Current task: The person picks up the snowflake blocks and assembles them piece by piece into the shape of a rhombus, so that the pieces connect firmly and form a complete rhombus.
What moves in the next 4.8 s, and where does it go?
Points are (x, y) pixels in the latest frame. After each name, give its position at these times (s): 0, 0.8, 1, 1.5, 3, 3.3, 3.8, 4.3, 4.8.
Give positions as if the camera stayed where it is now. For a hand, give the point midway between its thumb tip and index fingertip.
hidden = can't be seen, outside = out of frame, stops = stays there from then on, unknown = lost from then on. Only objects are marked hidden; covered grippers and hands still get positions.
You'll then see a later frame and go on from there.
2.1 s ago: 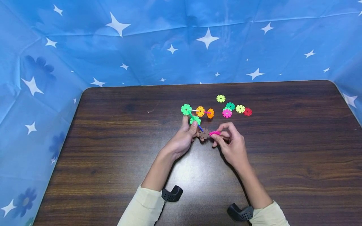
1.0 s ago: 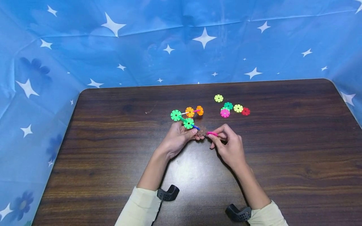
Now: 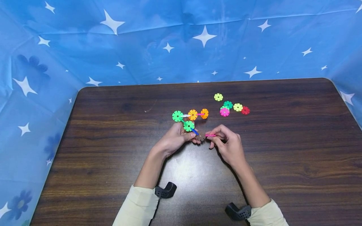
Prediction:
pink snowflake block: (210, 136) (207, 141) (206, 142) (207, 142) (209, 137) (206, 134) stops
pink snowflake block: (225, 112) (225, 112) (225, 112) (225, 112) (219, 126) (219, 130) (214, 130) stops
right hand: (203, 135) (201, 139) (201, 140) (201, 140) (211, 122) (210, 128) (208, 126) stops

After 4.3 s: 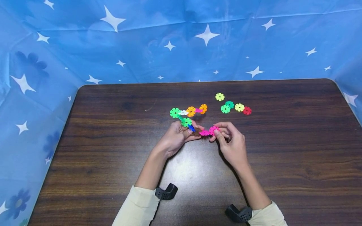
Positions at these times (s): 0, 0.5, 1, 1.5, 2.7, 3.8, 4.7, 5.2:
multicolored snowflake block assembly: (186, 122) (188, 124) (188, 127) (190, 126) (184, 115) stops
pink snowflake block: (214, 131) (214, 131) (214, 134) (215, 136) (207, 132) stops
light green snowflake block: (226, 109) (226, 109) (226, 109) (226, 109) (220, 130) (214, 131) (212, 131) (213, 135)
right hand: (208, 127) (208, 128) (207, 130) (213, 122) (213, 127) (209, 129) (208, 132) (208, 135)

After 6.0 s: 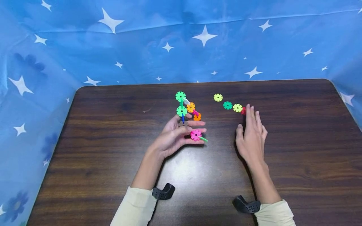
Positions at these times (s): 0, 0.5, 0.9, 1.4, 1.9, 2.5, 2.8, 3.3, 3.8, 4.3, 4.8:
pink snowflake block: hidden (191, 134) (191, 131) (187, 127) (189, 127) (192, 129) (193, 129) (193, 129) (194, 132) stops
red snowflake block: (244, 111) (239, 125) (235, 125) (216, 131) (213, 134) (216, 135) (216, 136) (215, 137) (214, 144) stops
yellow snowflake block: (238, 108) (238, 108) (238, 108) (238, 108) (238, 108) (238, 108) (238, 108) (238, 108) (228, 113) (227, 127) (221, 128)
left hand: (187, 122) (192, 124) (194, 124) (190, 119) (191, 119) (195, 123) (196, 124) (196, 124) (190, 127) (189, 124) (189, 123)
right hand: (235, 115) (230, 122) (227, 122) (210, 130) (208, 133) (208, 135) (207, 136) (208, 131) (221, 120) (218, 126) (214, 128)

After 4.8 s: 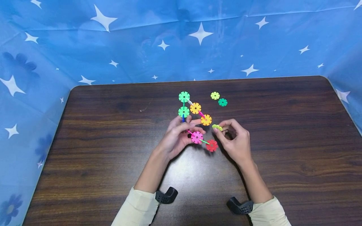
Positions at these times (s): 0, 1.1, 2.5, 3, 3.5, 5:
multicolored snowflake block assembly: (184, 112) (187, 116) (189, 121) (189, 121) (185, 122) (182, 121)
pink snowflake block: (190, 132) (192, 136) (187, 142) (191, 143) (191, 146) (193, 143)
pink snowflake block: (197, 137) (197, 143) (189, 150) (194, 149) (197, 152) (200, 146)
light green snowflake block: (205, 142) (203, 150) (192, 158) (200, 157) (203, 157) (209, 150)
red snowflake block: (212, 146) (209, 157) (194, 167) (204, 164) (207, 161) (217, 152)
yellow snowflake block: (217, 127) (212, 131) (207, 143) (208, 141) (206, 142) (214, 127)
left hand: (186, 122) (192, 122) (192, 131) (191, 123) stops
right hand: (211, 127) (205, 130) (198, 139) (198, 139) (199, 137) (208, 127)

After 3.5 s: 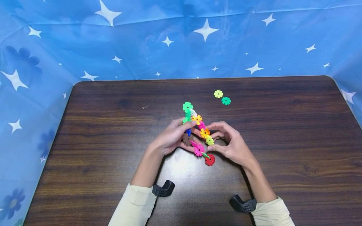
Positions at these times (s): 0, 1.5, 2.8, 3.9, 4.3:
pink snowflake block: (194, 144) (196, 141) (200, 145) stops
pink snowflake block: (199, 150) (203, 145) (208, 150) (208, 146) (209, 147)
light green snowflake block: (205, 155) (212, 148) (215, 155) (216, 150) (217, 151)
red snowflake block: (210, 160) (220, 150) (223, 158) (223, 153) (224, 154)
yellow snowflake block: (209, 141) (217, 126) (220, 124) (216, 126) (217, 128)
right hand: (202, 136) (211, 125) (213, 125) (211, 127) (209, 128)

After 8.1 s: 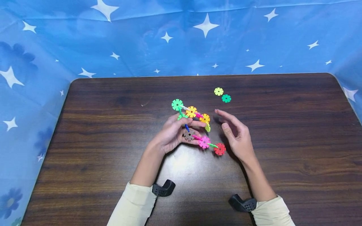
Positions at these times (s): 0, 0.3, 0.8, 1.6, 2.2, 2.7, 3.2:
light green snowflake block: (213, 146) (213, 147) (213, 146) (213, 140) (215, 138) (215, 141) (215, 145)
red snowflake block: (220, 149) (220, 150) (220, 149) (220, 142) (223, 140) (223, 144) (222, 148)
yellow snowflake block: (208, 127) (210, 124) (210, 121) (207, 117) (209, 116) (210, 115) (212, 115)
teal snowflake block: (226, 99) (226, 98) (224, 116) (219, 121) stops
left hand: (191, 120) (192, 119) (189, 117) (181, 115) (186, 114) (185, 118) (190, 119)
right hand: (213, 117) (218, 109) (214, 113) (211, 120) (207, 122) (208, 121) (209, 119)

